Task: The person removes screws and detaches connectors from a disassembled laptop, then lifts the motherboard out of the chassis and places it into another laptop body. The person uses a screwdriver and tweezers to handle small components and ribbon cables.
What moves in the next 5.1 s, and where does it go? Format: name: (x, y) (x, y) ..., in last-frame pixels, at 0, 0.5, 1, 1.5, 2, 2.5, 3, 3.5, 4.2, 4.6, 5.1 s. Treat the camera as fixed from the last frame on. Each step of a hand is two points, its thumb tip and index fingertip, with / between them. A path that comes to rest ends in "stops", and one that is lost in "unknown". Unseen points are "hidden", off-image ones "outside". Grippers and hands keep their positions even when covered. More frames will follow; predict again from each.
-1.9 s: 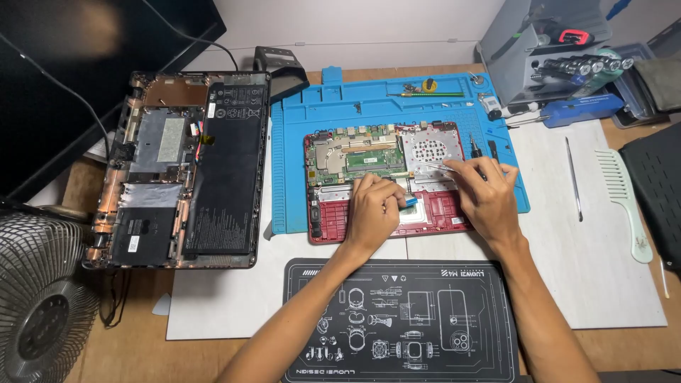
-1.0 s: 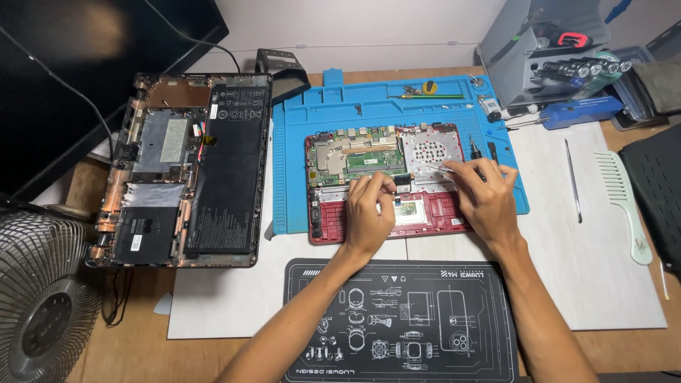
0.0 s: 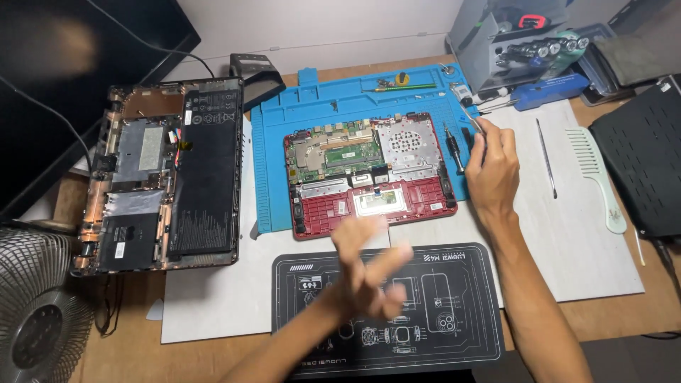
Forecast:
metal tweezers: (476, 126) (476, 142) (473, 144) (473, 161) stops
black precision screwdriver: (453, 149) (453, 149) (453, 149) (453, 149) (453, 149) (453, 149) (453, 149) (444, 144) (309, 101) (277, 107) (265, 115)
left hand: (390, 302)/(403, 262) (281, 146)/(284, 142) (283, 149)/(287, 144) (279, 149)/(285, 145) (280, 151)/(284, 146) (268, 159)/(275, 145) (272, 157)/(281, 145) (274, 156)/(281, 147) (274, 156)/(281, 145) (272, 155)/(279, 144) (267, 159)/(277, 143)
right hand: (478, 136)/(476, 124) (474, 144)/(479, 134) (474, 148)/(478, 140) (408, 262)/(364, 263) unknown

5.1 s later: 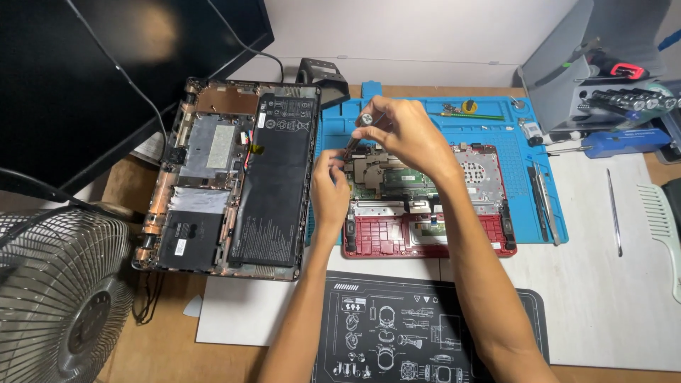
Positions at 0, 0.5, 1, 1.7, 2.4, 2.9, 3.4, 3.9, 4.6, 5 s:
left hand: (332, 170)/(345, 155) (329, 171)/(345, 154) (330, 170)/(344, 154) (341, 163)/(346, 153) (345, 160)/(350, 151) (346, 157)/(353, 144) (346, 153)/(354, 151) (356, 150)/(359, 153) (356, 150)/(358, 154) (355, 150)/(358, 148)
right hand: (354, 137)/(361, 130) (351, 145)/(358, 136) (352, 145)/(357, 134) (342, 138)/(347, 131) (352, 145)/(354, 139) (354, 148)/(353, 143) (350, 145)/(352, 142) (346, 147)/(349, 141) (342, 144)/(347, 137) (346, 146)/(348, 130)

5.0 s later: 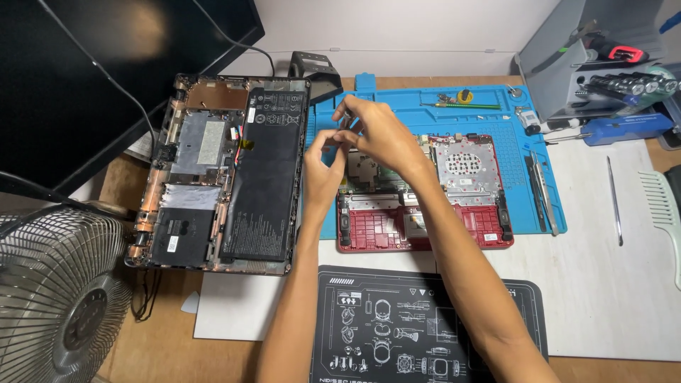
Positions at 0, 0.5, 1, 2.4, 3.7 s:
left hand: (345, 142)/(348, 140) (344, 139)/(335, 140) (333, 158)/(333, 141) (324, 168)/(324, 125) (339, 149)/(343, 141)
right hand: (335, 138)/(337, 122) (333, 124)/(336, 114) (343, 125)/(341, 117) (345, 126)/(344, 118) (341, 122)/(344, 110)

